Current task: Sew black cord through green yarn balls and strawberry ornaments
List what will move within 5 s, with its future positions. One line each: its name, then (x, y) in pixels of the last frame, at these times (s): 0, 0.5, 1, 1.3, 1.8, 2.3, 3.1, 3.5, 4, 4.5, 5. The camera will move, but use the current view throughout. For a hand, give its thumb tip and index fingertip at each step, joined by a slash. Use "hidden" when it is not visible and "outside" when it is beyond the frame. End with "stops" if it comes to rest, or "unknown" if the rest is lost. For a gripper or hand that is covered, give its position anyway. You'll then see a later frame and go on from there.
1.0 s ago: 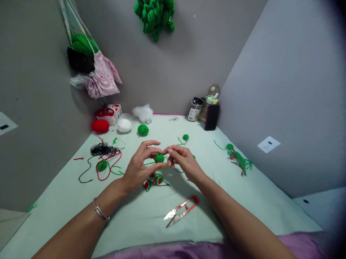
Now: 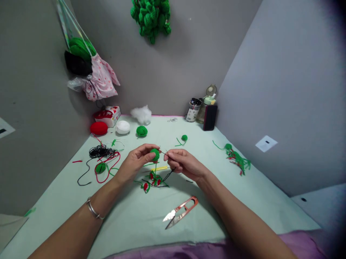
small green crocheted ball: (155, 155) (163, 160) (161, 160) (159, 157) (157, 153) (154, 150) (156, 153) (159, 154) (155, 151) (159, 159) (160, 160)
black cord threaded on a needle: (170, 170) (175, 167) (175, 167) (173, 169) (165, 170) (165, 167) (166, 173) (165, 174) (164, 172) (164, 180) (164, 172)
left hand: (156, 154)/(159, 149) (163, 167)/(166, 155) (164, 165)/(160, 160) (162, 163)/(159, 154) (158, 159)/(156, 149) (156, 154)/(150, 147) (158, 158)/(152, 151) (160, 157)/(154, 153) (159, 155)/(153, 149) (165, 164)/(161, 157) (165, 163)/(162, 158)
right hand: (168, 152)/(165, 161) (173, 147)/(167, 150) (172, 148)/(167, 154) (170, 154)/(163, 159) (163, 164)/(157, 169) (163, 160)/(158, 160) (161, 163)/(165, 170) (160, 161)/(165, 169) (161, 163)/(163, 166) (164, 159)/(164, 160) (163, 157)/(165, 159)

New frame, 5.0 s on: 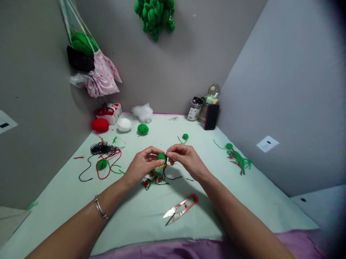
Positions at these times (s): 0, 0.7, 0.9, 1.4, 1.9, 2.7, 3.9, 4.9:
small green crocheted ball: (162, 158) (165, 167) (163, 160) (157, 152) (157, 154) (157, 154) (155, 147) (158, 149)
black cord threaded on a needle: (166, 170) (195, 147) (185, 152) (168, 171) (170, 174) (168, 171) (170, 163) (166, 165)
left hand: (166, 161)/(163, 156) (167, 173)/(169, 167) (165, 163)/(165, 157) (157, 149)/(157, 148) (157, 149)/(159, 148) (161, 153)/(162, 151) (154, 147)/(158, 143) (156, 148)/(158, 147)
right hand: (165, 155)/(167, 157) (223, 123)/(226, 130) (197, 132)/(198, 132) (166, 155)/(162, 164) (163, 164)/(157, 170) (166, 156)/(161, 163) (172, 150)/(171, 153) (168, 157)/(164, 157)

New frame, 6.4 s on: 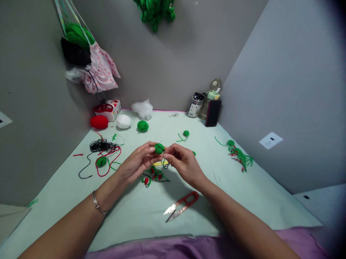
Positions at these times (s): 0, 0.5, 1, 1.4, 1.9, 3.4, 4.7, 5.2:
small green crocheted ball: (159, 148) (161, 152) (163, 157) (161, 160) (160, 150) stops
black cord threaded on a needle: (165, 163) (165, 165) (168, 162) (180, 148) (183, 149) (171, 159) stops
left hand: (157, 149)/(159, 148) (162, 152)/(159, 150) (165, 156)/(162, 157) (163, 158)/(163, 160) (159, 149)/(162, 147) (160, 151)/(162, 145) (160, 153)/(159, 146) (161, 156)/(160, 149)
right hand: (163, 155)/(167, 159) (163, 153)/(168, 153) (173, 146)/(175, 149) (195, 129)/(197, 132) (198, 129)/(196, 129) (173, 149)/(170, 151) (173, 150)/(168, 153) (169, 151)/(167, 154)

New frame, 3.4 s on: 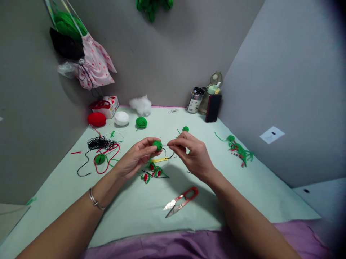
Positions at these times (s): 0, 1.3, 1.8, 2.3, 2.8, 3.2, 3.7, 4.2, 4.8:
small green crocheted ball: (157, 145) (157, 146) (158, 148) (159, 150) (160, 150) (158, 152) (150, 145) (137, 132) (134, 131)
black cord threaded on a needle: (169, 155) (169, 156) (167, 157) (168, 159) (166, 159) (160, 160) (150, 164) (149, 151) (140, 133)
left hand: (158, 147)/(160, 141) (158, 149)/(157, 142) (160, 152)/(158, 145) (161, 154)/(159, 146) (164, 154)/(160, 147) (167, 156)/(158, 152) (155, 146)/(148, 144) (140, 134)/(135, 130) (137, 132)/(134, 128)
right hand: (172, 145)/(168, 147) (172, 146)/(167, 149) (167, 147)/(165, 150) (168, 148)/(165, 150) (164, 149)/(168, 151) (166, 153)/(162, 155) (156, 188)/(145, 188) (176, 144)/(182, 156) (138, 136)/(141, 133)

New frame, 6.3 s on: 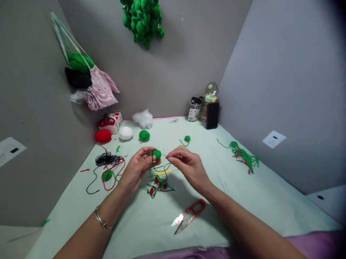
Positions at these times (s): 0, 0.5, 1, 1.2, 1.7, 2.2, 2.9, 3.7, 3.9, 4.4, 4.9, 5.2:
small green crocheted ball: (156, 155) (157, 156) (158, 156) (158, 156) (159, 154) (158, 154) (160, 157) (161, 159) (159, 157) (161, 161) (164, 166) (165, 167)
black cord threaded on a needle: (164, 167) (161, 172) (170, 165) (164, 176) (162, 176) (162, 173) (163, 174) (164, 175) (164, 175) (163, 172) (167, 172) (168, 172)
left hand: (156, 156)/(154, 150) (157, 162)/(153, 152) (159, 160)/(156, 153) (159, 158)/(156, 152) (159, 157)/(155, 153) (159, 157)/(156, 151) (161, 158)/(157, 155) (163, 163)/(157, 158) (161, 160)/(155, 155) (165, 165)/(160, 160) (168, 168)/(165, 163) (168, 169)/(164, 165)
right hand: (168, 158)/(168, 160) (157, 169)/(159, 170) (170, 157)/(170, 158) (160, 169)/(162, 173) (160, 171)/(159, 174) (162, 167)/(162, 170) (163, 165)/(164, 169) (163, 165)/(166, 170) (162, 164)/(165, 166) (166, 160)/(166, 161) (172, 152)/(172, 156) (170, 155)/(173, 157)

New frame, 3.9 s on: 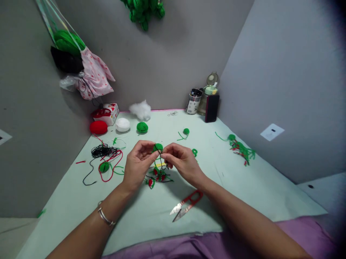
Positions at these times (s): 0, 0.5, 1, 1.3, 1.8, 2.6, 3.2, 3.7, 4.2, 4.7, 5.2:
small green crocheted ball: (158, 148) (160, 152) (162, 157) (163, 158) (167, 164) (166, 158) (158, 150) (155, 147) stops
black cord threaded on a needle: (163, 165) (161, 163) (166, 163) (166, 163) (182, 148) (189, 149) (168, 164) (167, 163) stops
left hand: (160, 151)/(154, 146) (164, 156)/(159, 151) (167, 159)/(164, 154) (167, 160)/(163, 156) (171, 167)/(169, 161) (166, 159)/(167, 154) (160, 153)/(159, 144) (159, 151)/(154, 143) stops
right hand: (161, 154)/(164, 157) (165, 151)/(165, 152) (171, 142)/(171, 147) (169, 145)/(172, 148) (198, 122)/(201, 126) (202, 123)/(203, 124) (165, 156)/(165, 160) (166, 156)/(166, 161) (165, 156)/(165, 160) (162, 154)/(163, 158) (163, 156)/(158, 157)

